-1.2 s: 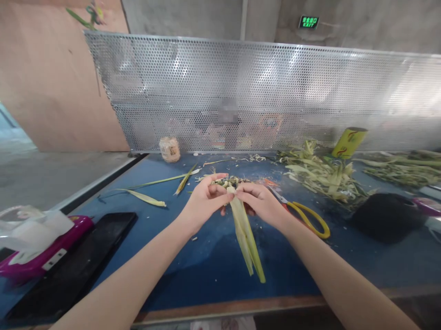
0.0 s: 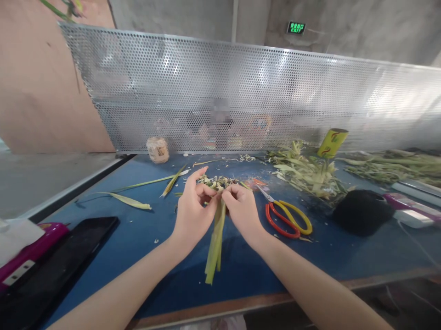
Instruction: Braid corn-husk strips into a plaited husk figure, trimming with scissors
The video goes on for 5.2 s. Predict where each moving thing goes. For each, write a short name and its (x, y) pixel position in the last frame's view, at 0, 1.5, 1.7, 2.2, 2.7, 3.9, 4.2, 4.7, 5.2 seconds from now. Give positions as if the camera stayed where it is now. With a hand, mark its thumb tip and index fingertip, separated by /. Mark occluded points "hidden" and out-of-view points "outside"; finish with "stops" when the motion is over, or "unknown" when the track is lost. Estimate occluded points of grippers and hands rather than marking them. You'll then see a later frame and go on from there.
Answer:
bunch of pale green corn-husk strips: (217, 231) (216, 210) (218, 209) (213, 190) (160, 157) (219, 215) (205, 201) (217, 203) (220, 203)
narrow corn-husk strip: hidden hidden hidden (228, 189) (232, 199) (230, 193) (229, 191) hidden hidden
left hand: (220, 194)/(206, 169) (217, 191)/(202, 169) (215, 190)/(200, 170) (208, 186)/(190, 163) (159, 157)/(123, 137) (210, 195)/(203, 180) (200, 187)/(191, 173) (212, 198)/(210, 179) (220, 210)/(217, 176)
right hand: (225, 195)/(228, 203) (219, 200)/(226, 206) (221, 198)/(226, 206) (226, 191)/(233, 198) (232, 184)/(237, 191) (215, 202)/(224, 200) (222, 195)/(226, 199) (215, 209)/(219, 203) (213, 214)/(221, 209)

